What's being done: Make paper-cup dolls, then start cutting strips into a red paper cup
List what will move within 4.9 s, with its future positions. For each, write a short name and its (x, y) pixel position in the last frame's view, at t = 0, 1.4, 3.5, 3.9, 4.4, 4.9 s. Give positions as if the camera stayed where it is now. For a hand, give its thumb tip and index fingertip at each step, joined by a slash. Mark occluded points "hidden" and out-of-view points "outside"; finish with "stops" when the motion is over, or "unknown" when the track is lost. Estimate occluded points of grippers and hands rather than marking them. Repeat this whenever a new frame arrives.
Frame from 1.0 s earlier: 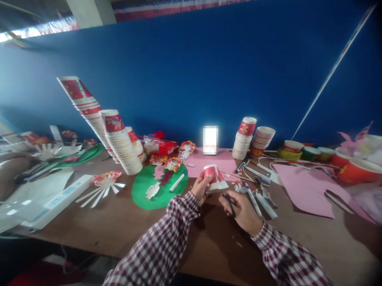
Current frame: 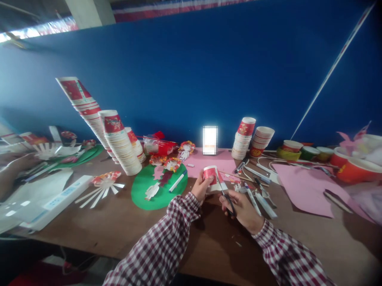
red and white paper cup: (211, 176) (212, 178) (201, 171) (200, 172) (205, 174) (207, 175)
left hand: (214, 175)/(211, 170) (211, 173)/(210, 170) (198, 165)/(201, 167) (196, 164)/(202, 166) (203, 167)/(208, 169) (204, 168)/(210, 170)
right hand: (221, 198)/(219, 199) (222, 198)/(223, 201) (221, 202)/(219, 202) (217, 209)/(217, 205) stops

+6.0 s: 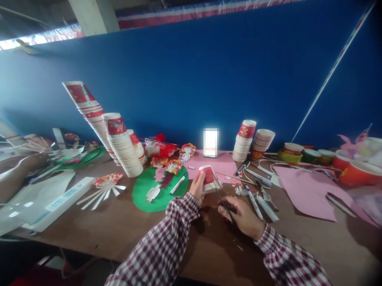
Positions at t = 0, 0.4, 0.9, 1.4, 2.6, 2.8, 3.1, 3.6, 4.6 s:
left hand: (205, 170)/(210, 172) (206, 170)/(210, 172) (206, 170)/(210, 172) (205, 170)/(210, 172) (206, 170)/(211, 172) (207, 171)/(212, 173) (211, 172)/(214, 176) (211, 173)/(215, 177) (213, 177)/(213, 175)

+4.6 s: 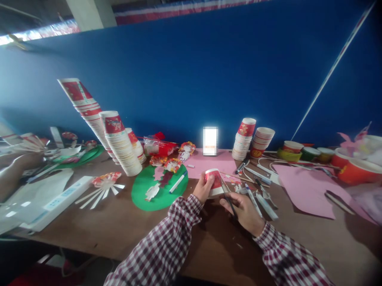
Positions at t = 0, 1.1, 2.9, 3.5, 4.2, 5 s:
red and white paper cup: (214, 180) (215, 181) (205, 174) (208, 176) stops
black-handled scissors: (227, 197) (230, 197) (222, 205) (223, 203) (224, 201) (224, 200)
left hand: (213, 175)/(212, 173) (214, 177)/(212, 171) (197, 167)/(207, 170) (201, 168)/(211, 171) stops
right hand: (220, 202)/(220, 201) (223, 200)/(229, 208) (217, 213)/(217, 208) (218, 208)/(218, 205) (219, 208)/(220, 208) (219, 206)/(221, 209)

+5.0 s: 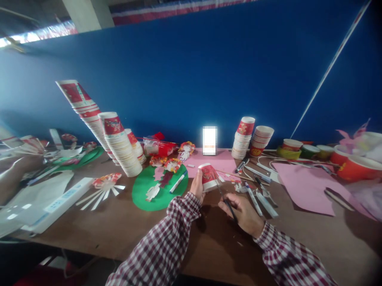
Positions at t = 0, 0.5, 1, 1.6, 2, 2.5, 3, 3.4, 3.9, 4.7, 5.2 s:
red and white paper cup: (208, 176) (211, 177) (213, 177) (213, 178) (213, 178) (215, 179) (215, 180) (216, 180) (214, 179) (201, 171) (203, 168)
left hand: (201, 169)/(211, 169) (204, 170)/(210, 170) (205, 171)/(211, 170) (205, 171)/(211, 171) (206, 171)/(211, 171) (208, 172)/(213, 172) (208, 173)/(214, 173) (209, 173)/(214, 173) (208, 172)/(213, 173) (196, 168)/(204, 168) (196, 166)/(207, 169)
right hand: (220, 205)/(222, 208) (220, 204)/(221, 204) (219, 202)/(222, 203) (220, 201)/(223, 205) (221, 201)/(225, 207) (220, 202)/(222, 202) (222, 200)/(225, 205) (223, 199)/(228, 206) (221, 203)/(224, 205) (219, 206)/(219, 205) (217, 215)/(216, 204)

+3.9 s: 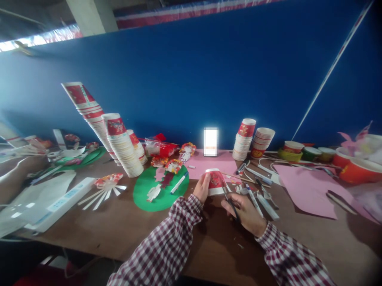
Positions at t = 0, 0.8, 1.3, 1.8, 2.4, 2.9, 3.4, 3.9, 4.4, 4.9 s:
red and white paper cup: (215, 180) (202, 172) (204, 169) (205, 169) (211, 172) (213, 173) (213, 173) (214, 174) (214, 174) (216, 176)
black-handled scissors: (229, 199) (224, 201) (221, 204) (223, 205) (225, 200) (226, 199) stops
left hand: (209, 173)/(214, 175) (197, 169)/(205, 169) (197, 167)/(208, 170) (198, 168)/(208, 169) (204, 172)/(211, 173) (207, 175)/(214, 177) (207, 174)/(214, 177) (207, 174)/(214, 176) (209, 173)/(214, 175) (214, 175)/(215, 176)
right hand: (221, 204)/(225, 207) (220, 208)/(220, 206) (217, 216)/(217, 205) (219, 211)/(218, 205) (220, 206)/(219, 200) (221, 204)/(220, 200) (220, 204)/(223, 205) (221, 203)/(226, 206) (221, 203)/(224, 207) (223, 202)/(221, 201)

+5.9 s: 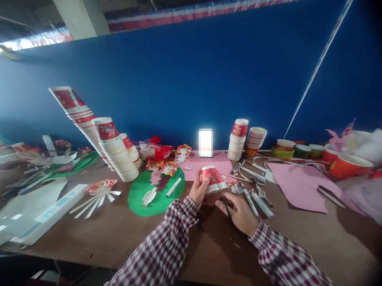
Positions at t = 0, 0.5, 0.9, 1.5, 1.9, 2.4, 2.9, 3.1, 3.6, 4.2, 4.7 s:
red and white paper cup: (211, 178) (213, 180) (213, 179) (211, 179) (210, 179) (212, 180) (212, 181) (212, 181) (202, 175) (200, 185) (193, 177)
black-handled scissors: (223, 199) (224, 197) (224, 196) (223, 196) (224, 197) (224, 197) (225, 197) (225, 196) (224, 202) (225, 214) (214, 214)
left hand: (209, 177)/(204, 169) (213, 179)/(209, 171) (212, 179)/(207, 170) (209, 179)/(207, 170) (211, 180)/(205, 169) (213, 183)/(207, 171) (213, 183)/(208, 173) (213, 183)/(208, 172) (200, 173)/(200, 172) (198, 182)/(201, 181) (184, 173)/(198, 175)
right hand: (217, 202)/(218, 204) (218, 200)/(220, 204) (218, 201)/(221, 205) (219, 200)/(219, 202) (219, 200)/(220, 202) (218, 202)/(220, 204) (219, 201)/(222, 206) (219, 200)/(224, 205) (219, 209)/(217, 204) (217, 220)/(218, 204) (211, 227)/(210, 215)

